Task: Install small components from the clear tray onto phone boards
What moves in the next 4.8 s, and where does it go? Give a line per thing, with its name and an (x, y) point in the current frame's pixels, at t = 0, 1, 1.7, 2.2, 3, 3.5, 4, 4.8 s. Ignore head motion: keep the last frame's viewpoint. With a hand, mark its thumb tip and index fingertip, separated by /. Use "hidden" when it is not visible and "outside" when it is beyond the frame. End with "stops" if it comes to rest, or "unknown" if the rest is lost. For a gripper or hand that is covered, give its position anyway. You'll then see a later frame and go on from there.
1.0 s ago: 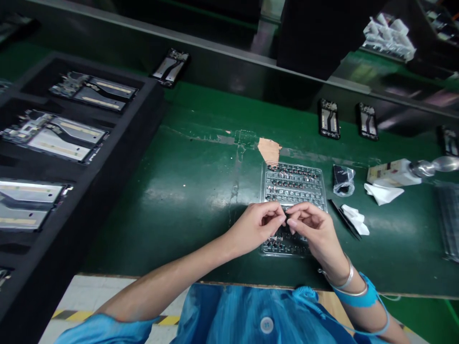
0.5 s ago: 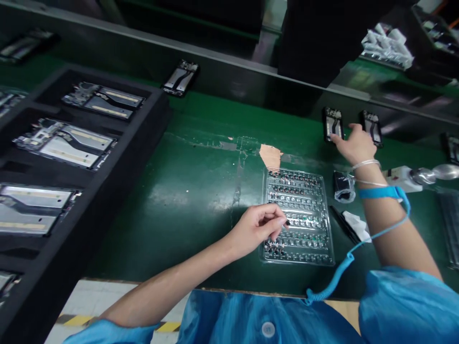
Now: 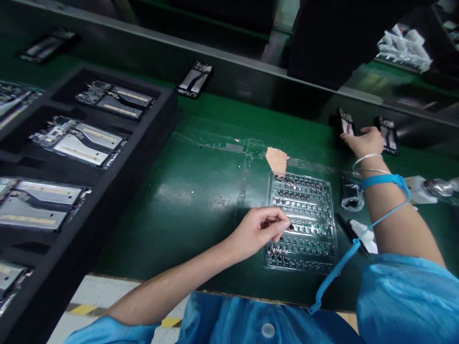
open black phone assembly: (348, 125) (284, 239) (284, 239) (284, 239) (287, 252) (286, 270) (292, 268) (289, 268)
small black component: (291, 226) (286, 223) (287, 223) (286, 224) (300, 235) hidden hidden hidden
white wiping cloth: (364, 236) (398, 226) (410, 205) (303, 229) (359, 234) stops
left hand: (291, 224)/(289, 235) (286, 219)/(282, 228) (287, 219)/(285, 229) (287, 221)/(287, 230) (297, 233)/(296, 242) (283, 224)/(290, 227) (285, 230)/(287, 231) (297, 242)/(295, 235)
right hand: (338, 128)/(349, 130) (406, 220)/(397, 215) (407, 205)/(404, 189) (312, 240)/(301, 232) (311, 220)/(308, 223) (302, 232)/(297, 233) (302, 230)/(301, 233) (296, 227)/(299, 234)

